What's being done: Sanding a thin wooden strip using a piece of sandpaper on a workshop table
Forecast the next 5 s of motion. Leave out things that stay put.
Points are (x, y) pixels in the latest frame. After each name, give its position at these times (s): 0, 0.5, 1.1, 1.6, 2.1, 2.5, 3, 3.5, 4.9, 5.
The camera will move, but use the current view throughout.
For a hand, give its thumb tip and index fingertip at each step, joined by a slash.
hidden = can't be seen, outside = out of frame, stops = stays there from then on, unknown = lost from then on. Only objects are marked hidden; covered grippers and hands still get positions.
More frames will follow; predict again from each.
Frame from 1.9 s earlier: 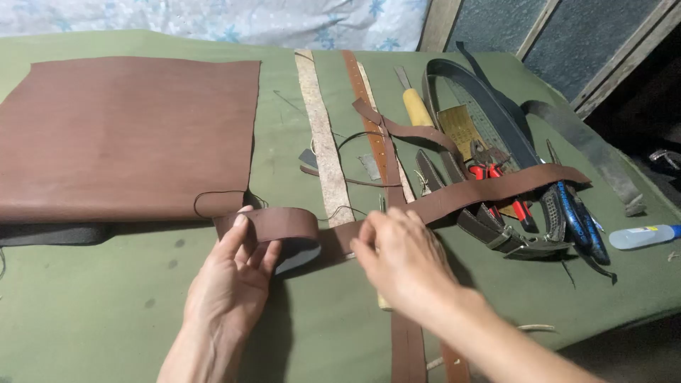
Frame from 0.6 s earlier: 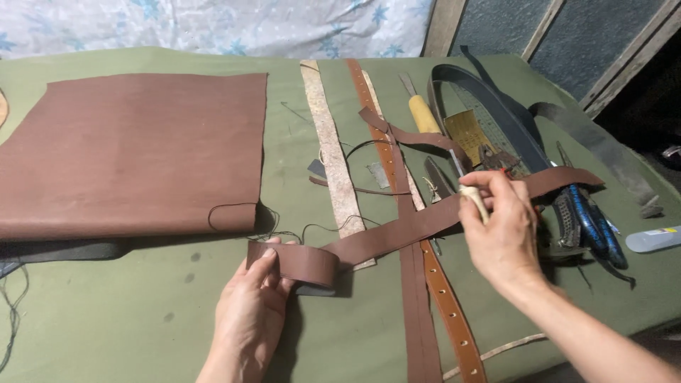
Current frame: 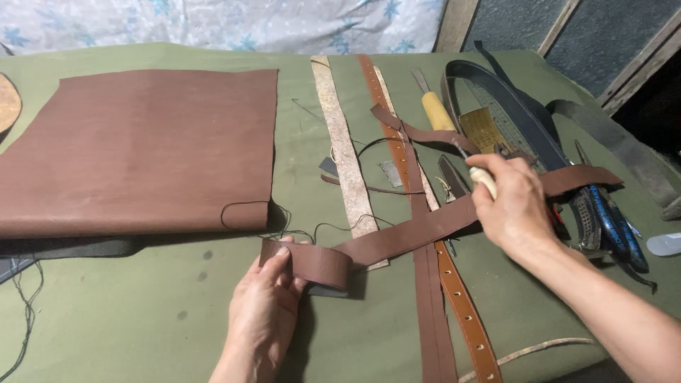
wide brown leather strap: (413, 233) (411, 231) (344, 190) (347, 212) (350, 210) (355, 213) (326, 217) (344, 205) (411, 210) (411, 210)
awl with pale wooden handle: (480, 177) (519, 160) (542, 177) (552, 189) stops
piece of sandpaper: (482, 130) (482, 130) (482, 130) (482, 130) (471, 102) (459, 71) (356, 152) (358, 146) (346, 152) (352, 160)
thin pale mottled strip: (344, 157) (344, 157) (344, 157) (344, 157) (344, 157) (344, 157) (344, 157) (348, 159) (320, 144) (306, 130)
left hand: (285, 250)/(287, 240) (274, 241)/(278, 227) (113, 147)/(105, 136) (180, 235)/(180, 222) (186, 235)/(184, 223) (188, 238)/(183, 225) (192, 242)/(190, 227) (192, 239)/(191, 225) (311, 149)/(305, 145) (297, 125)/(289, 117)
right hand: (479, 190)/(473, 163) (531, 163)/(530, 132) (536, 136)/(520, 133) (486, 142)/(493, 132) (503, 132)/(509, 115) (495, 73)/(450, 71) (339, 194)/(367, 179) (359, 168)/(367, 186) (338, 174)/(334, 174) (338, 192)/(342, 180)

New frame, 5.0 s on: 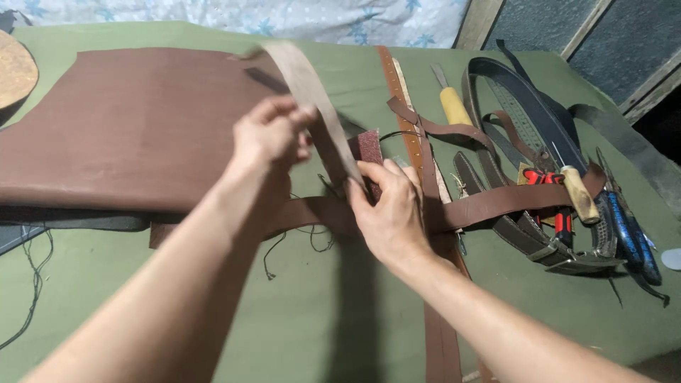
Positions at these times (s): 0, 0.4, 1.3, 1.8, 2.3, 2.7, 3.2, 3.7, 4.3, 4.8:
wide brown leather strap: (436, 217) (436, 217) (436, 217) (436, 217) (436, 217) (436, 217) (436, 217) (473, 210) (461, 186) (470, 196)
piece of sandpaper: (368, 150) (429, 108) (357, 202) (362, 198) (349, 206) (348, 211) (333, 184) (376, 201) (533, 109) (421, 101)
thin pale mottled strip: (322, 117) (296, 105) (343, 209) (338, 210) (334, 213) (334, 214) (334, 214) (345, 177) (327, 173) (327, 204)
left hand: (313, 112)/(305, 104) (289, 77)/(297, 61) (332, 248)/(342, 229) (329, 247)/(341, 226) (328, 242)/(340, 221) (316, 251)/(344, 223) (313, 246)/(339, 217) (326, 189)/(355, 162) (309, 177)/(327, 138) (299, 239)/(314, 212)
right hand: (350, 183)/(354, 171) (435, 132)/(416, 104) (397, 239)/(337, 209) (398, 227)/(355, 192) (368, 221)/(340, 206) (370, 227)/(342, 206) (368, 200)/(331, 181) (387, 230)/(388, 192) (550, 122)/(568, 125) (451, 121)/(440, 101)

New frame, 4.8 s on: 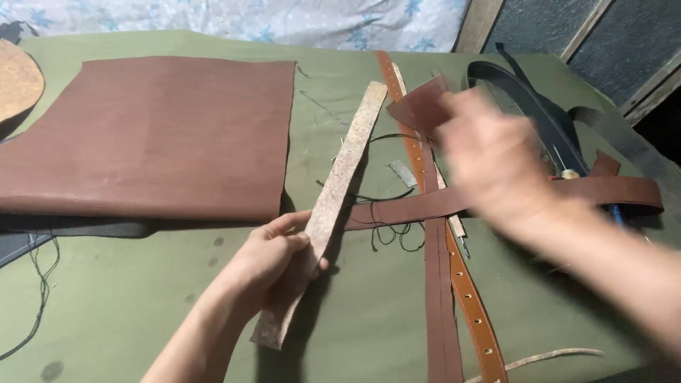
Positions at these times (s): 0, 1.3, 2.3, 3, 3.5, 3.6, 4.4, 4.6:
piece of sandpaper: (420, 105) (310, 238) (339, 221) (352, 208) (327, 233) (345, 208) (325, 235) (333, 222)
thin pale mottled strip: (329, 207) (328, 208) (325, 235) stops
left hand: (302, 242)/(317, 216) (300, 266)/(309, 228) (315, 280)/(334, 268) (324, 262)/(338, 256) (323, 264)/(341, 262) (321, 264)/(340, 257) (319, 266)/(334, 254) (317, 266)/(333, 261)
right hand: (451, 124)/(439, 104) (344, 257)/(300, 231) (403, 259)/(336, 212) (403, 241)/(341, 205) (394, 253)/(312, 232) (405, 243)/(331, 207) (392, 267)/(314, 233) (395, 256)/(317, 223)

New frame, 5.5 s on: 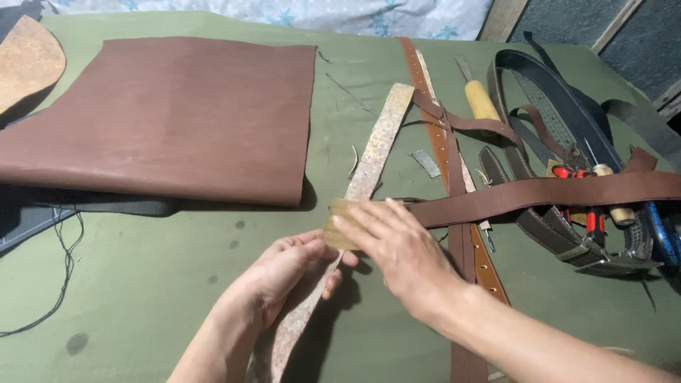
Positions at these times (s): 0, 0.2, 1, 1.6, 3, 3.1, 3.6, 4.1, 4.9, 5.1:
piece of sandpaper: (345, 223) (368, 194) (350, 220) (351, 219) (365, 203) (350, 227) (375, 196) (356, 223) (360, 214) (369, 206)
right hand: (398, 249)/(336, 218) (420, 220)/(359, 191) (418, 236)/(338, 217) (420, 235)/(339, 219) (417, 234)/(360, 201) (418, 252)/(345, 220) (423, 231)/(372, 190) (427, 249)/(349, 220) (422, 248)/(358, 208) (431, 236)/(361, 203)

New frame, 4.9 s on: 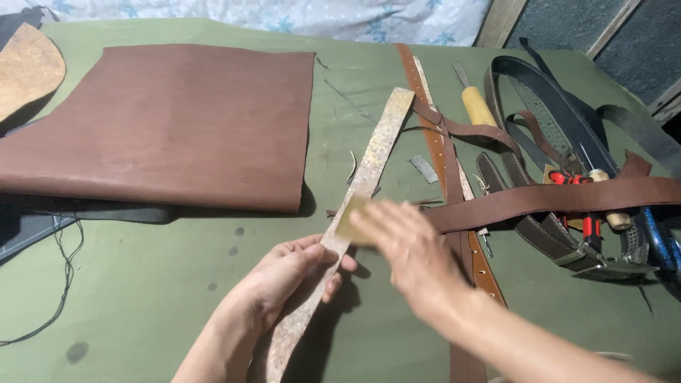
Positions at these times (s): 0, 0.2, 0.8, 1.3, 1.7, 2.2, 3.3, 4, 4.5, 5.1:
piece of sandpaper: (359, 219) (368, 211) (367, 219) (345, 233) (347, 223) (371, 177) (366, 215) (365, 217) (368, 212) (379, 207)
thin pale mottled strip: (337, 234) (338, 231) (339, 232) (340, 236) (336, 235) (337, 227) (355, 235) stops
left hand: (337, 259)/(348, 260) (334, 257)/(344, 257) (335, 255)/(342, 256) (333, 250)/(348, 250) (335, 258)/(347, 254) (331, 247)/(342, 233) (356, 245)/(363, 243) (359, 243)/(362, 242) (359, 242)/(366, 239) (359, 243)/(361, 228)
right hand: (421, 253)/(356, 213) (429, 241)/(360, 208) (435, 242)/(360, 214) (399, 269)/(335, 232) (406, 243)/(334, 225) (417, 222)/(377, 175) (421, 240)/(350, 207) (438, 238)/(348, 217) (435, 243)/(348, 211) (416, 243)/(367, 212)

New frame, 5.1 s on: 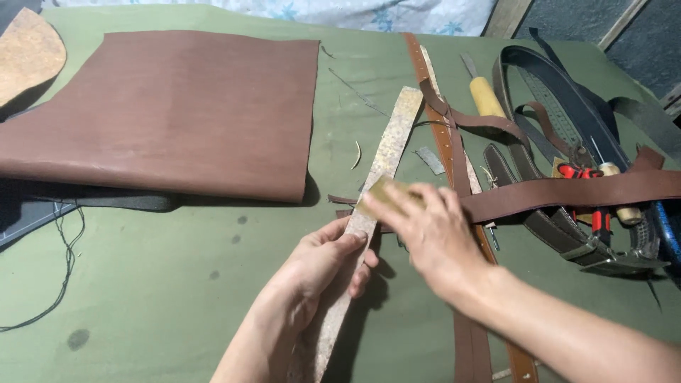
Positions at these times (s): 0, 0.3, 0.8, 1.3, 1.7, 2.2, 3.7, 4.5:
piece of sandpaper: (383, 199) (383, 198) (381, 200) (372, 210) (377, 206) (382, 201) (395, 184) (369, 203)
right hand: (419, 236)/(370, 204) (415, 226)/(370, 205) (402, 234)/(366, 202) (393, 238)/(356, 219) (445, 237)/(356, 213) (435, 239)/(364, 208) (440, 227)/(379, 195) (436, 240)/(357, 209)

